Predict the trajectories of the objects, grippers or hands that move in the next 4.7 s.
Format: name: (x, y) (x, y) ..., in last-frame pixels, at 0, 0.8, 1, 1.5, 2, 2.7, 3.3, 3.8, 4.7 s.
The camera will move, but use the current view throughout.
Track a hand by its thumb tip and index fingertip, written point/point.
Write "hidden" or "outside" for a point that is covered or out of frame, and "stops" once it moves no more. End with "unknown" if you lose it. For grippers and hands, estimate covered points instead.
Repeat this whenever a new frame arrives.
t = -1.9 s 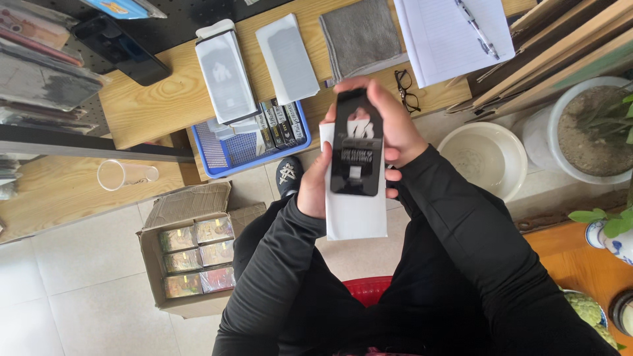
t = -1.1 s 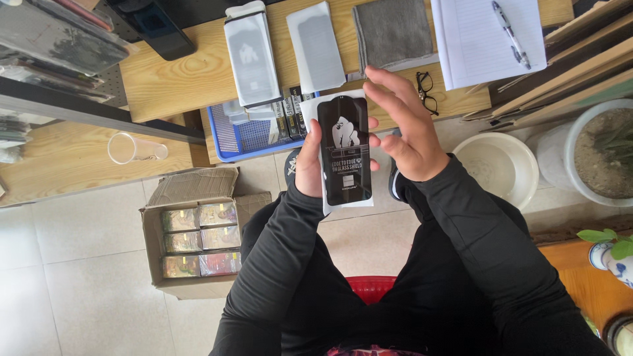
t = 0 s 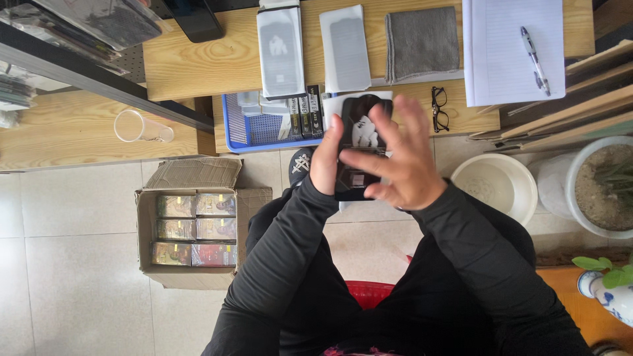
black screen protector with gorilla print: (362, 146) (345, 135) (373, 156) (342, 130) (380, 160) (370, 146) (325, 118) (320, 108) (311, 107)
white translucent sleeve: (351, 146) (335, 132) (362, 155) (329, 129) (365, 158) (359, 144) (322, 118) (318, 111) (306, 113)
left hand: (333, 110)/(374, 107) (312, 103)/(361, 104) (353, 121)/(382, 120) (309, 98)/(360, 97) (362, 122)/(389, 116) (344, 116)/(395, 120) (291, 95)/(348, 86) (281, 82)/(328, 66) (263, 85)/(311, 62)
right hand: (367, 195)/(341, 157) (354, 202)/(331, 160) (392, 165)/(375, 114) (345, 219)/(318, 179) (391, 173)/(370, 119) (407, 148)/(399, 88) (379, 176)/(357, 125) (348, 209)/(325, 164) (367, 183)/(351, 139)

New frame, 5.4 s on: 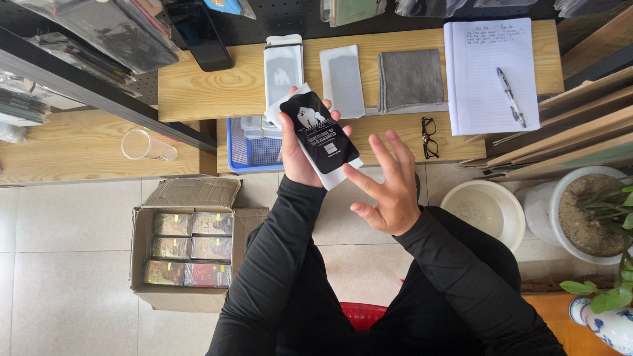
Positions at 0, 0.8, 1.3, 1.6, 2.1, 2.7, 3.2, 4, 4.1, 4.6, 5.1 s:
black screen protector with gorilla print: (318, 133) (363, 163) (375, 155) (378, 145) (416, 149) (429, 137) (425, 146) (428, 135) (444, 125) (444, 119) (405, 121)
white translucent sleeve: (314, 136) (347, 157) (363, 153) (362, 147) (349, 147) (346, 137) (359, 144) (367, 136) (368, 137) (372, 141) (380, 150)
left hand: (280, 112)/(306, 90) (347, 131)/(369, 106) (388, 162)/(376, 111) (397, 170)/(363, 110) (343, 136)/(351, 125) (350, 135)/(344, 144) (362, 140)/(355, 150) (365, 143)/(353, 147) (365, 141)/(347, 151) (356, 147)/(361, 139) (384, 153)/(377, 149)
right hand: (355, 210)/(342, 169) (373, 196)/(349, 158) (395, 149)/(401, 108) (380, 144)/(386, 110) (459, 117)/(401, 102) (478, 108)/(410, 117) (472, 117)/(404, 103) (464, 117)/(444, 81) (493, 108)/(487, 72) (484, 111)/(490, 89) (415, 118)/(419, 102)

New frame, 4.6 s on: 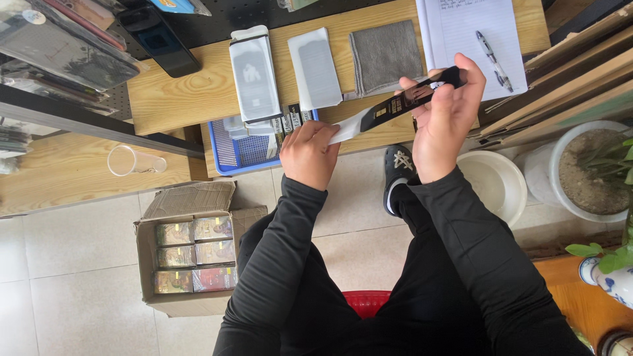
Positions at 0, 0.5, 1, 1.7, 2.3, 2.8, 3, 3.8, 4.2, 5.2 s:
black screen protector with gorilla print: (410, 99) (370, 108) (352, 152) (314, 144) (345, 148) (342, 163) (346, 168) (340, 120) (365, 97) (252, 77)
white translucent sleeve: (347, 130) (356, 138) (352, 152) (314, 143) (345, 145) (342, 161) (346, 166) (339, 119) (364, 96) (251, 76)
left hand: (332, 138)/(335, 130) (362, 141)/(354, 138) (364, 143)/(357, 143) (292, 108)/(298, 116) (347, 134)/(344, 138) (342, 128)/(341, 133) (345, 132)/(343, 134) (330, 116)/(335, 119) (343, 151)/(340, 132) (254, 86)/(251, 79)
right hand: (448, 86)/(456, 61) (381, 102)/(384, 84) (375, 114)/(368, 116) (320, 181)/(323, 196) (363, 129)/(357, 146) (356, 125)/(358, 138) (358, 119)/(360, 127) (346, 122)/(340, 132) (373, 98)/(363, 107) (323, 168)/(330, 178)

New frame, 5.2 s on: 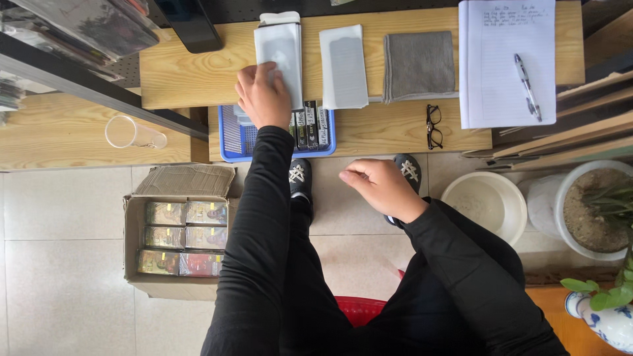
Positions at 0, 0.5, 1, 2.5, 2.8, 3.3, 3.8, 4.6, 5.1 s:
black screen protector with eagle print: hidden hidden hidden (361, 127) (334, 163) (330, 158) (359, 151) (453, 142) (391, 187)
white translucent sleeve: (344, 67) (344, 67) (344, 67) (361, 122) (334, 160) (327, 171) (355, 178) (416, 232) (389, 223)
left hand: (277, 76)/(275, 68) (303, 88)/(276, 66) (306, 86)/(276, 56) (336, 122)/(342, 115) (317, 136)/(352, 97) (316, 148)/(369, 153) (351, 148)/(384, 155) (401, 190)/(454, 220) (372, 156)/(429, 173)
right hand: (343, 174)/(347, 185) (339, 185)/(338, 185) (343, 188)/(341, 185) (373, 157)/(366, 174) (340, 194)/(341, 206) (320, 200)/(323, 190) (407, 138)/(400, 144) (522, 97)/(474, 86) (443, 133)/(403, 114)

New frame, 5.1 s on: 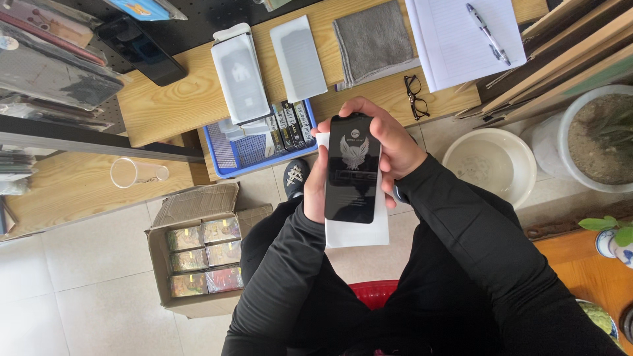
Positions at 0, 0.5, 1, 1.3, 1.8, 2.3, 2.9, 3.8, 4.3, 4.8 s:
black screen protector with eagle print: (352, 168) (335, 168) (319, 159) (284, 146) (330, 165) (303, 149) (339, 165) (333, 159) (316, 148) (286, 137)
white translucent sleeve: (356, 203) (332, 178) (314, 169) (279, 155) (321, 171) (295, 160) (323, 171) (320, 168) (307, 159) (282, 144)
left hand: (326, 144)/(386, 146) (294, 136)/(362, 142) (287, 133)/(328, 114) (248, 127)/(289, 111) (293, 139)/(325, 128) (271, 124)/(309, 107) (310, 137)/(341, 127) (304, 134)/(350, 135) (282, 130)/(309, 107) (250, 121)/(299, 99)
right hand: (387, 106)/(349, 96) (372, 124)/(343, 86) (335, 185)/(307, 141) (311, 238)/(278, 204) (341, 181)/(308, 144) (322, 226)/(289, 186) (345, 176)/(313, 137) (351, 153)/(334, 101) (344, 152)/(323, 103) (331, 167)/(305, 132)

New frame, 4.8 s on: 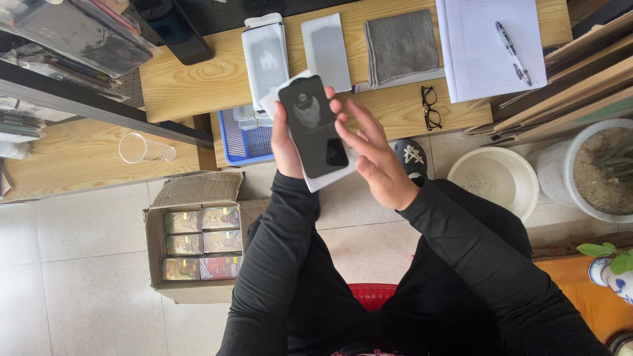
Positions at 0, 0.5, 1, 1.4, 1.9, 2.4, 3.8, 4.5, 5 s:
black screen protector with eagle print: (314, 127) (292, 113) (299, 115) (290, 115) (302, 118) (343, 139) (355, 157) (354, 154) (354, 143)
white translucent sleeve: (309, 133) (291, 125) (296, 126) (289, 128) (297, 125) (322, 134) (336, 153) (335, 148) (335, 138)
left hand: (281, 106)/(332, 91) (251, 97)/(283, 73) (258, 97)/(283, 74) (248, 98)/(273, 72) (263, 97)/(291, 75) (329, 115)/(328, 79) (337, 121)/(370, 108) (338, 122)/(363, 92) (339, 126)/(347, 90)
right hand: (360, 159)/(335, 122) (337, 198)/(316, 156) (343, 190)/(320, 156) (345, 181)/(331, 140) (337, 202)/(319, 164) (354, 187)/(326, 153) (371, 163)/(345, 118) (373, 150)/(358, 100) (380, 123)/(385, 77)

